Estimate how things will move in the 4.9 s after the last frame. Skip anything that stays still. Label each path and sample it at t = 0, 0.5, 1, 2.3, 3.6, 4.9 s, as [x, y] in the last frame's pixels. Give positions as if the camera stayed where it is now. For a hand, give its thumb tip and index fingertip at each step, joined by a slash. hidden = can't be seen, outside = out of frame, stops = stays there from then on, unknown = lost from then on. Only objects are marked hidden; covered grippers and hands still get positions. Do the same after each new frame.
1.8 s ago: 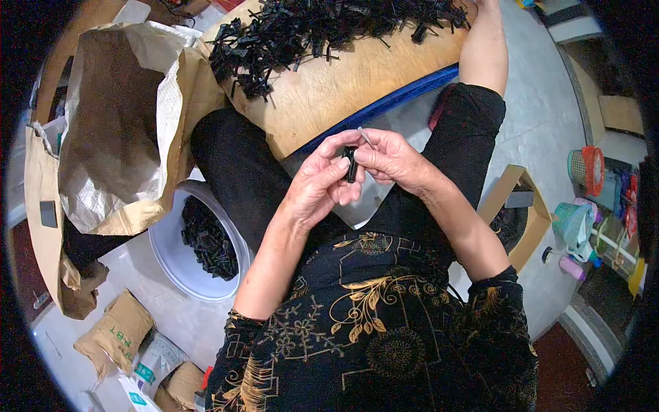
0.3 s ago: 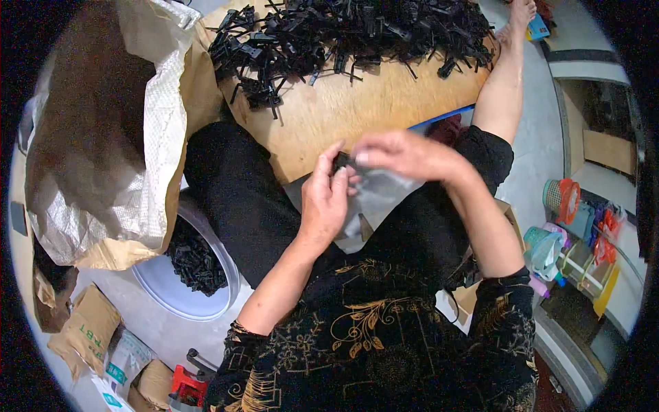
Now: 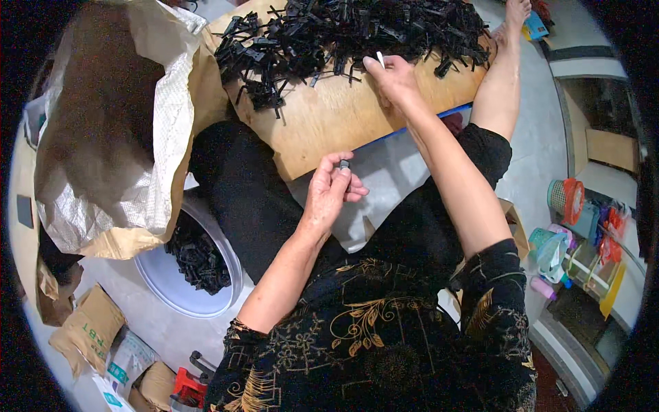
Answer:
small metal blade tool: [381, 61] [379, 80] [371, 144] [350, 171] [383, 168] [347, 168]
black plastic clip part: [344, 166] [337, 191] [339, 208] hidden hidden hidden
black plastic clip part: hidden [366, 93] [368, 170] [343, 173] [367, 190] [339, 170]
left hand: [346, 168]/[352, 158] [339, 158]/[346, 168] [355, 173]/[361, 146] [353, 178]/[347, 162] [371, 198]/[372, 171] [343, 172]/[342, 150]
right hand: [367, 62]/[377, 64] [376, 83]/[382, 96] [377, 152]/[371, 163] [355, 174]/[357, 177] [373, 181]/[366, 179] [351, 159]/[343, 154]

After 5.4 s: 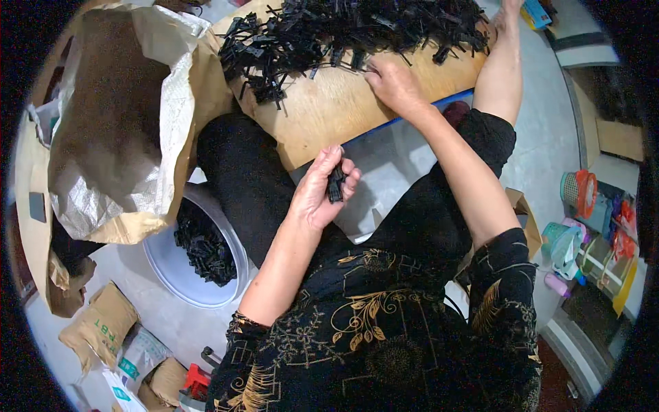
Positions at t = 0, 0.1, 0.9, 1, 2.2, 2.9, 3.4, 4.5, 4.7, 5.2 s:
small metal blade tool: [368, 68] [374, 62] [369, 166] [370, 163] [356, 158] [382, 150] [382, 158] [354, 157] [351, 155] [347, 63]
black plastic clip part: [334, 190] [334, 192] [337, 201] [339, 203] hidden [331, 202] [342, 227] hidden hidden hidden
black plastic clip part: [338, 175] [339, 177] [342, 189] [343, 190] hidden [336, 185] [351, 210] hidden hidden hidden
black plastic clip part: [358, 59] [365, 58] [345, 150] [346, 150] [348, 156] [342, 155] [372, 188] [348, 155] [343, 156] hidden
left hand: [336, 147]/[338, 155] [335, 145]/[340, 156] [355, 156]/[348, 138] [358, 157]/[349, 139] [361, 166]/[353, 152] [344, 153]/[341, 132] [369, 181]/[379, 161] [350, 164]/[349, 143] [347, 162]/[348, 145] [199, 230]/[191, 218]
right hand: [366, 76]/[375, 67] [367, 70]/[374, 62] [368, 172]/[367, 168] [370, 169]/[368, 166] [363, 161]/[361, 166] [372, 159]/[368, 159] [375, 173]/[366, 171] [357, 157]/[346, 149] [354, 157]/[344, 149] [349, 71]/[355, 60]

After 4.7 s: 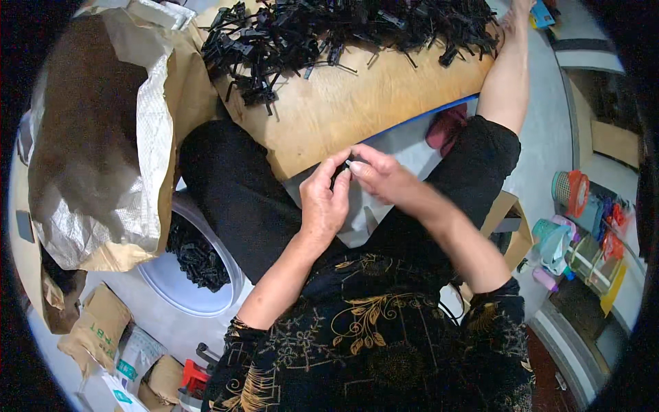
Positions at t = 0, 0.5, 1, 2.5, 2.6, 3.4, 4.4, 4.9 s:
small metal blade tool: [349, 163] [344, 60] [366, 119] [345, 172] [343, 172] [382, 166] [356, 171] [348, 169]
black plastic clip part: hidden hidden [338, 110] [338, 174] [337, 174] [346, 182] [350, 169] [345, 166]
left hand: [345, 171]/[346, 152] [192, 247]/[182, 235] [320, 215]/[281, 160] [350, 176]/[340, 163] [348, 174]/[338, 162] [346, 185]/[344, 155] [350, 180]/[353, 155] [346, 178]/[347, 153]
right hand: [352, 166]/[340, 155] [346, 68]/[353, 57] [362, 134]/[365, 131] [350, 176]/[354, 180] [348, 175]/[352, 178] [370, 177]/[364, 174] [363, 170]/[348, 165] [352, 171]/[342, 162]

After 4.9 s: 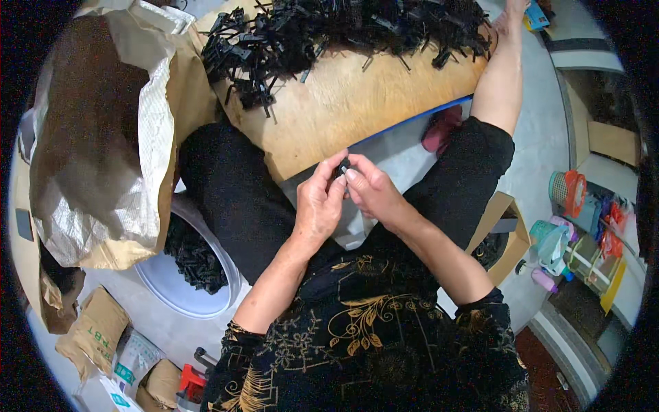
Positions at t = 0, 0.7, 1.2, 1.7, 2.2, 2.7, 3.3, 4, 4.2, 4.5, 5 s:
small metal blade tool: [345, 170] [365, 61] [357, 113] [365, 130] [356, 144] [353, 146] [368, 145] [386, 157] [385, 155] [363, 164] [354, 154]
black plastic clip part: [342, 167] [336, 186] hidden hidden hidden hidden [338, 189] [343, 220] hidden hidden hidden
black plastic clip part: hidden hidden [331, 119] [351, 145] [348, 145] [346, 149] [340, 145] [365, 181] [365, 173] [356, 160] [351, 152]
left hand: [343, 178]/[344, 154] [334, 162]/[339, 166] [343, 138]/[315, 110] [363, 158]/[352, 128] [362, 154]/[352, 133] [355, 156]/[347, 139] [351, 150]/[347, 127] [367, 181]/[379, 161] [373, 185]/[376, 157] [356, 173]/[356, 150] [352, 163]/[350, 142]
right hand: [349, 171]/[339, 163] [372, 65]/[373, 58] [351, 122]/[343, 128] [356, 138]/[357, 141] [362, 148]/[362, 155] [355, 154]/[354, 157] [366, 151]/[356, 156] [373, 171]/[364, 166] [369, 166]/[365, 162] [373, 159]/[355, 161] [358, 155]/[346, 150]

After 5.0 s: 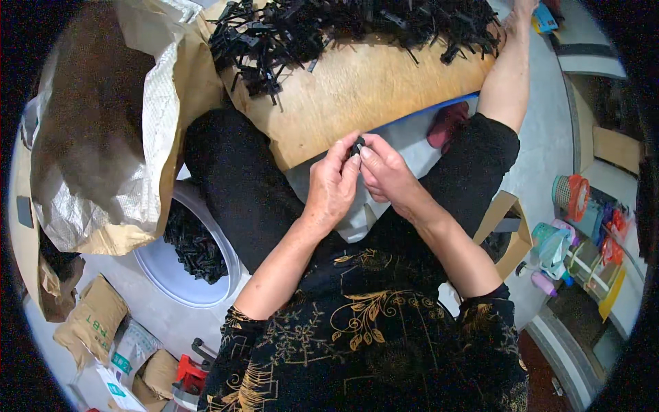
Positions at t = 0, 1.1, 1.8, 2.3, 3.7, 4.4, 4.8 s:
small metal blade tool: [359, 148] [407, 7] [374, 45] [398, 41] [362, 117] [360, 156] [355, 157]
bunch of black plastic parts: hidden [389, 24] [360, 61] [370, 67] stops
black plastic clip part: hidden hidden hidden hidden [351, 141] [346, 158] [347, 157]
left hand: [357, 157]/[356, 136] [198, 247]/[184, 240] [205, 240]/[194, 233] [261, 213]/[258, 203] [339, 149]/[340, 136] [360, 169]/[351, 144] [360, 167]/[348, 150]
right hand: [364, 149]/[352, 143] [393, 8]/[401, 2] [367, 55]/[370, 34] [391, 47]/[396, 29] [360, 124]/[363, 140] [365, 157]/[359, 159] [360, 165]/[357, 167]

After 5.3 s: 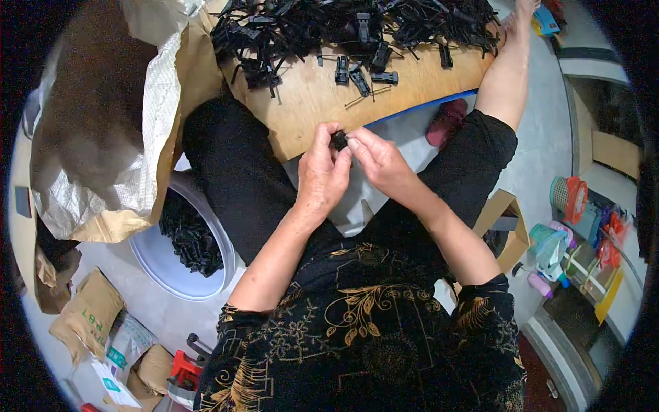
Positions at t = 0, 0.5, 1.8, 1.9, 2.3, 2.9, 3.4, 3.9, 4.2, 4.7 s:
small metal blade tool: [346, 138] [384, 137] [361, 146] [360, 145] [353, 141] [372, 93] [368, 122] [373, 138] [363, 142] [356, 137]
black plastic clip part: [339, 140] [341, 148] [358, 142] [358, 141] [349, 141] [337, 166] [338, 167] [345, 183] hidden hidden
black plastic clip part: [359, 81] [359, 81] [359, 81] [359, 81] [359, 81] [359, 81] [347, 114] [349, 133] [352, 137] [350, 140]
left hand: [345, 149]/[336, 130] [336, 143]/[338, 120] [359, 154]/[361, 131] [358, 152]/[360, 129] [350, 147]/[352, 127] [341, 131]/[344, 143] [361, 129]/[339, 101] [367, 144]/[349, 120] [368, 149]/[353, 128] [360, 147]/[351, 129]
right hand: [354, 143]/[354, 144] [373, 147]/[365, 146] [366, 152]/[353, 143] [366, 147]/[353, 136] [357, 141]/[346, 131] [378, 97]/[380, 89] [367, 131]/[373, 134] [380, 142]/[376, 139] [370, 144]/[367, 145] [361, 143]/[361, 146]

